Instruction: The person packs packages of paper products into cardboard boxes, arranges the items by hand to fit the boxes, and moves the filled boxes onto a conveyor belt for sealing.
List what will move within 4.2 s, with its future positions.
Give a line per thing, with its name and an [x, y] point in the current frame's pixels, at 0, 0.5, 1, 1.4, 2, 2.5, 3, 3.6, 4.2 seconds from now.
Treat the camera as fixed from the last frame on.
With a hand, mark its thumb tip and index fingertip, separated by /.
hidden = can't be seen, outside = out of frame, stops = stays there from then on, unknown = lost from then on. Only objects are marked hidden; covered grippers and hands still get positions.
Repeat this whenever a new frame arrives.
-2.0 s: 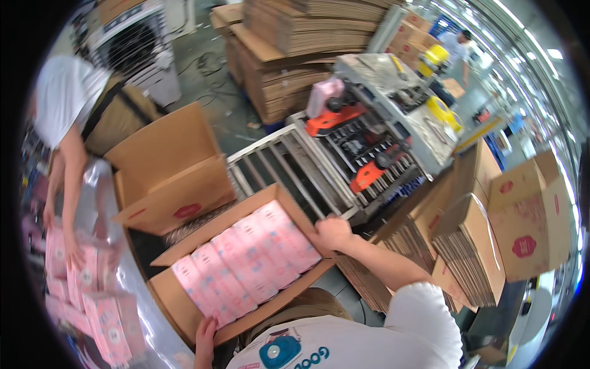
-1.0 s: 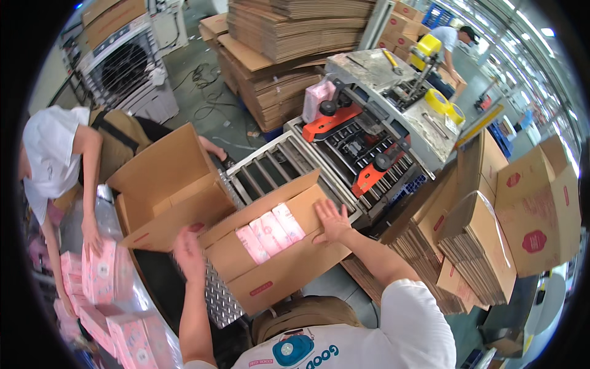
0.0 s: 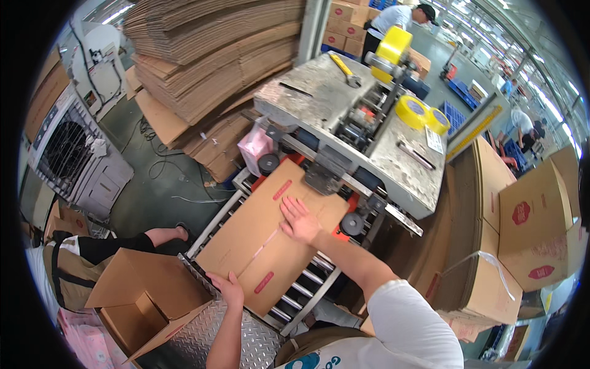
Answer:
cardboard box filled with pink tissue packs: [267, 238] [355, 239] [355, 239] [355, 239] hidden hidden hidden hidden hidden
cardboard box filled with pink tissue packs: [539, 226] [539, 226] [544, 221] [531, 258] [316, 307] [253, 332] [250, 335] [246, 307] [278, 222]
left hand: [231, 274]/[206, 272] [262, 287]/[263, 291] [252, 292]/[249, 293] [353, 303]/[356, 304] [251, 368]/[276, 360] outside outside [220, 358]/[202, 361] [240, 268]/[216, 264]
right hand: [282, 225]/[283, 204] [552, 177]/[565, 157] unknown

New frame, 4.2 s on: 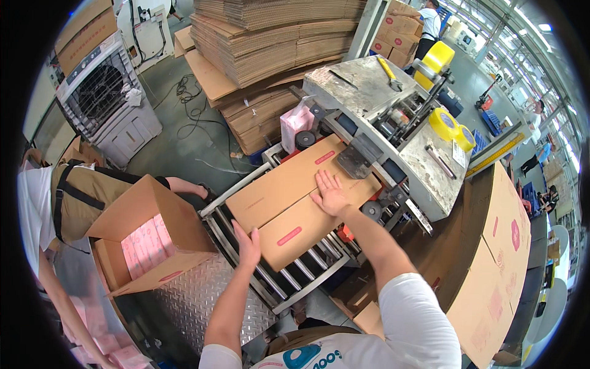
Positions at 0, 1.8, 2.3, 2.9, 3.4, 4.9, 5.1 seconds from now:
brown cardboard carton with red logo: [493, 263] [438, 339] [212, 311] [210, 312] [233, 308] [238, 312] [245, 309]
left hand: [255, 231]/[233, 222] outside/[133, 361] [169, 365]/[161, 365] outside outside [196, 361]/[181, 342] [182, 354]/[188, 349]

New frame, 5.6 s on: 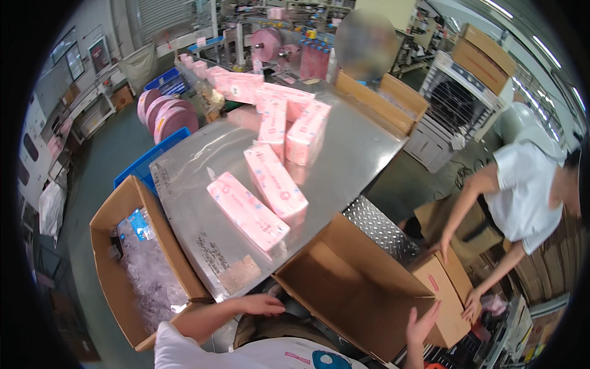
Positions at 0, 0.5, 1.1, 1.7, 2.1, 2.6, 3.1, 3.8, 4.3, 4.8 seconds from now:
row of five pink tissue packs: [272, 171] [256, 164] [274, 148] [264, 166] [235, 194] [275, 214] [353, 305] [345, 301] [343, 295] [343, 295]
left hand: [284, 308]/[284, 309] [213, 205]/[214, 183] [261, 110]/[253, 92] [263, 159]/[281, 157] [208, 197]/[222, 180] [209, 189]/[215, 194] [300, 288]/[309, 272] [338, 281]/[348, 265] [277, 151]/[277, 138] [234, 114]/[225, 102]
right hand: [412, 309]/[429, 302] [261, 193]/[281, 170] [309, 132]/[323, 121] [313, 154]/[310, 133] [290, 213]/[294, 187] [355, 218]/[345, 224] [374, 358]/[379, 354] [362, 295]/[379, 290] [322, 259]/[321, 252] [312, 114]/[317, 91]

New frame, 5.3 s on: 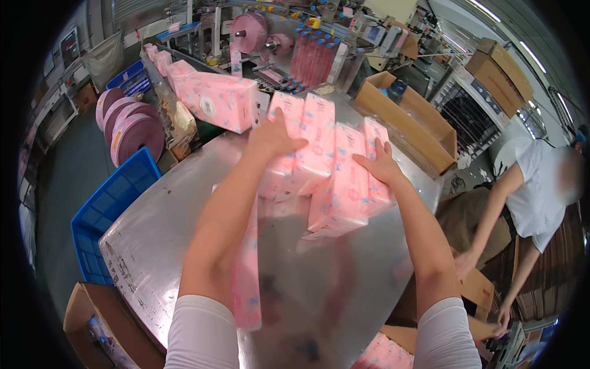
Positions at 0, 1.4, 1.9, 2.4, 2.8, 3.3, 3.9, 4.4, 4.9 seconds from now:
row of five pink tissue packs: [318, 166] outside outside outside outside [287, 365] [275, 357] [358, 362] outside
left hand: [302, 143]/[273, 109] outside outside outside outside outside [185, 361]/[194, 353] outside/[254, 352] outside/[353, 366]
right hand: [354, 159]/[380, 139] [342, 341]/[355, 307] outside outside outside outside [366, 346]/[356, 337] [439, 366]/[431, 358] outside

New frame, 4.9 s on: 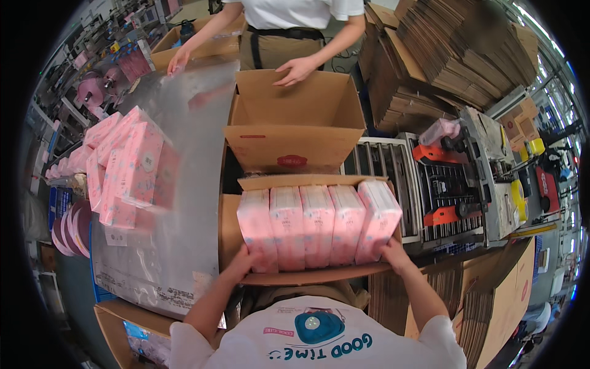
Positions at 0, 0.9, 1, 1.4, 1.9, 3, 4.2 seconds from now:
brown cardboard carton with red logo: [313, 235] [320, 231] [323, 230] [373, 227] [368, 223] [380, 194] [576, 193]
left hand: [260, 255]/[256, 239] [252, 260]/[249, 251] [247, 264]/[246, 259] [285, 252]/[263, 233] [328, 257]/[327, 231] [324, 209]/[303, 199] [576, 232]/[576, 223]
right hand: [378, 247]/[379, 233] [381, 224]/[386, 215] [386, 230]/[392, 231] [419, 228]/[420, 229] [396, 277]/[390, 254] [411, 177]/[415, 173] unknown

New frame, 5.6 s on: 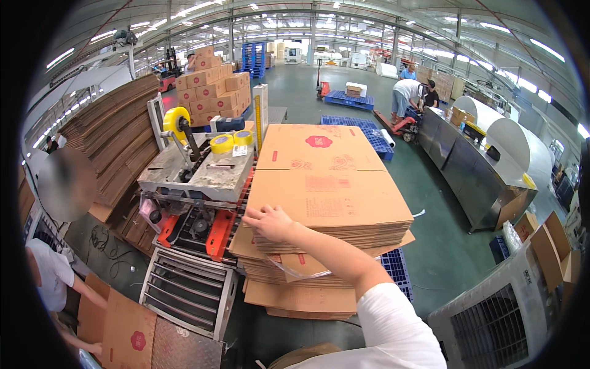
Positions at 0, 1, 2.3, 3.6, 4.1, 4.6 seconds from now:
brown cardboard carton with red logo: [324, 173] [292, 153] [139, 335] [166, 351] [150, 334] [175, 344]
left hand: [238, 367]/[238, 367] outside outside outside outside outside
right hand: [274, 231]/[260, 215] [90, 157]/[93, 156] [149, 266]/[155, 256] [203, 300]/[212, 306] [155, 349]/[158, 348] [176, 285]/[171, 280]

